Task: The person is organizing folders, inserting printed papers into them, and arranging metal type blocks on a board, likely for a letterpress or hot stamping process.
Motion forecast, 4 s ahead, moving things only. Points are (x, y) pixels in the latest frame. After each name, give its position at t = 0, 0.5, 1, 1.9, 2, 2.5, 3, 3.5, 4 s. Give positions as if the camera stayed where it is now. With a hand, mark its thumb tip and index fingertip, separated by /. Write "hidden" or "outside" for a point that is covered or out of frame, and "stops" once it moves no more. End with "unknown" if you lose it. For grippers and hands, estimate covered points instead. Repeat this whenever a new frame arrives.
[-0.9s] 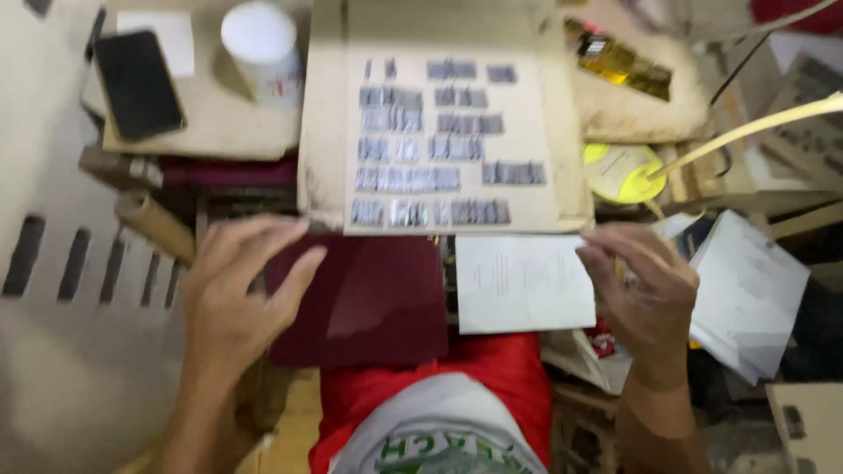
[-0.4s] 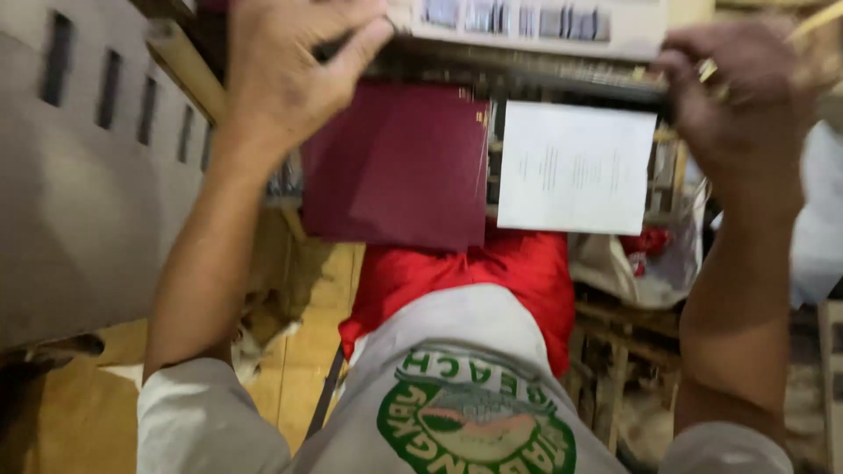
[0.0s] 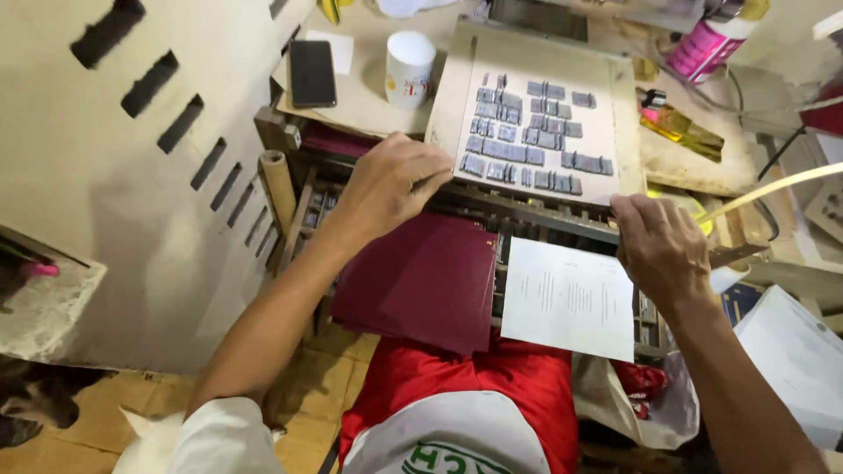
cardboard sheet with metal type blocks: (539, 118) (538, 114) (541, 140) (548, 143) (548, 144) (542, 141) (544, 191) (565, 226) (664, 379)
left hand: (449, 178)/(453, 168) (452, 170)/(456, 170) (450, 210)/(460, 202) (461, 195)/(457, 177) (462, 197)/(457, 177) (462, 201)/(452, 176) (456, 253)/(474, 195) (474, 257)/(485, 216) (537, 390)/(553, 339)
right hand: (626, 207)/(619, 199) (630, 208)/(620, 201) (642, 247)/(629, 238) (626, 249)/(630, 241) (627, 248)/(630, 240) (641, 227)/(635, 221) (665, 269)/(626, 229) (662, 290)/(647, 254) (770, 469)/(750, 424)

